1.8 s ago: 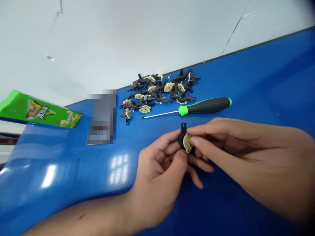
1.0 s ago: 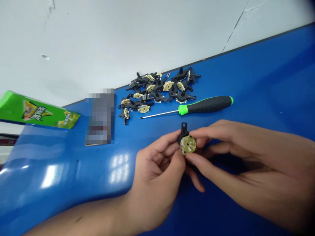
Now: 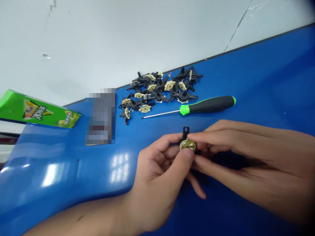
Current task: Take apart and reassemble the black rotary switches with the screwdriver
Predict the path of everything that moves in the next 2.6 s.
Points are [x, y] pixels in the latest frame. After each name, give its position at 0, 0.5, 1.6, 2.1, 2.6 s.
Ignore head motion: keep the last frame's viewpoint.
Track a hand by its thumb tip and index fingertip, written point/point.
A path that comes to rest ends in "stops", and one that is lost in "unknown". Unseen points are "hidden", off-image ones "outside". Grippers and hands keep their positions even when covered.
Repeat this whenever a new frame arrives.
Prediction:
black rotary switch with brass-coloured disc: [187, 143] [172, 139] [174, 140] [182, 144] [183, 146]
left hand: [202, 142]/[200, 139] [181, 135]/[181, 134] [182, 136]/[178, 136] [192, 143]/[191, 147] [196, 149]/[192, 152]
right hand: [197, 146]/[190, 148] [205, 140]/[195, 136] [197, 142]/[193, 148] [188, 149]/[184, 138] [199, 138]/[190, 150]

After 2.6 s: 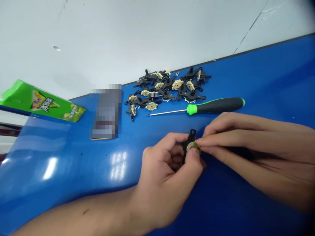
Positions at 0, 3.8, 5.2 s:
black rotary switch with brass-coloured disc: [191, 144] [194, 145] [186, 135]
left hand: [206, 147]/[201, 150] [201, 147]/[200, 149] [200, 136]/[194, 145]

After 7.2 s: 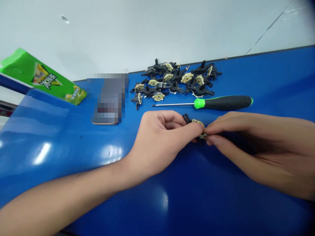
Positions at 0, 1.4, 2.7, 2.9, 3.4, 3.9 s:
left hand: [222, 123]/[194, 142] [221, 131]/[190, 140] [219, 124]/[190, 135] [222, 123]/[190, 135] [224, 119]/[190, 135] [220, 120]/[192, 133]
right hand: [214, 131]/[205, 137] [212, 146]/[211, 150] [216, 139]/[200, 136] [210, 134]/[200, 137] [212, 133]/[200, 134] [216, 118]/[215, 111]

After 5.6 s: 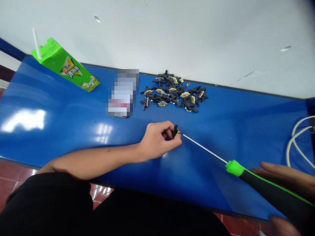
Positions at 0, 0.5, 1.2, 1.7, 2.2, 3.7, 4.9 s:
black rotary switch with brass-coloured disc: [177, 132] [176, 135] [176, 133] [180, 134] [183, 134] [177, 100] [178, 102]
green and black screwdriver: hidden hidden [220, 172] [216, 178] [217, 174] [213, 128] hidden
left hand: [180, 136]/[174, 139] [178, 136]/[174, 139] [179, 134]/[178, 136] [180, 133]/[185, 132] [180, 133]/[190, 131] [176, 100]/[184, 95] [179, 103]/[184, 101]

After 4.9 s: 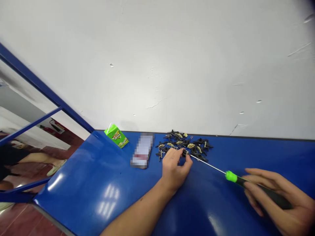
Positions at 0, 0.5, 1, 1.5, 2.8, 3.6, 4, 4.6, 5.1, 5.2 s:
black rotary switch with brass-coloured disc: [185, 153] [186, 152] [179, 148] [184, 150] [183, 151] [186, 151] [185, 151] [184, 152] stops
green and black screwdriver: hidden [232, 184] [241, 181] [237, 182] [231, 178] [235, 173] [235, 175] [230, 173] [231, 178] [230, 178]
left hand: [186, 154]/[189, 152] [190, 154]/[187, 151] [184, 146]/[181, 153] [192, 149]/[183, 154] [185, 152]/[184, 154] [190, 155]/[185, 146] unknown

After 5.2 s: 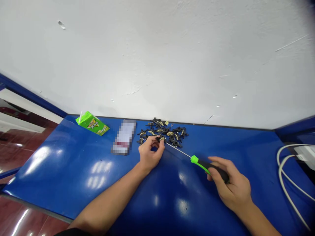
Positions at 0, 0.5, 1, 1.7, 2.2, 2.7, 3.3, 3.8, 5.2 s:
black rotary switch with brass-coloured disc: [160, 139] [159, 139] [159, 158] [162, 152] [164, 147] stops
green and black screwdriver: [196, 161] [195, 163] [226, 188] [230, 194] [220, 201] [204, 206] [203, 206] [212, 209] [209, 203]
black rotary switch with brass-coloured disc: hidden hidden hidden hidden [170, 161] [166, 167] [167, 169] [169, 171] [166, 169]
left hand: [162, 142]/[159, 135] [162, 142]/[159, 136] [161, 156]/[164, 154] [173, 135]/[175, 138] [171, 155]/[169, 159] [168, 164]/[171, 163] [169, 167]/[171, 167] [170, 172]/[169, 171] [169, 170]/[170, 168]
right hand: [208, 168]/[209, 160] [206, 169]/[204, 171] [240, 200]/[237, 197] [244, 207]/[242, 206] [232, 212]/[225, 202] [208, 209]/[211, 207] [207, 209]/[211, 210] [224, 215]/[227, 209] [220, 212]/[226, 198]

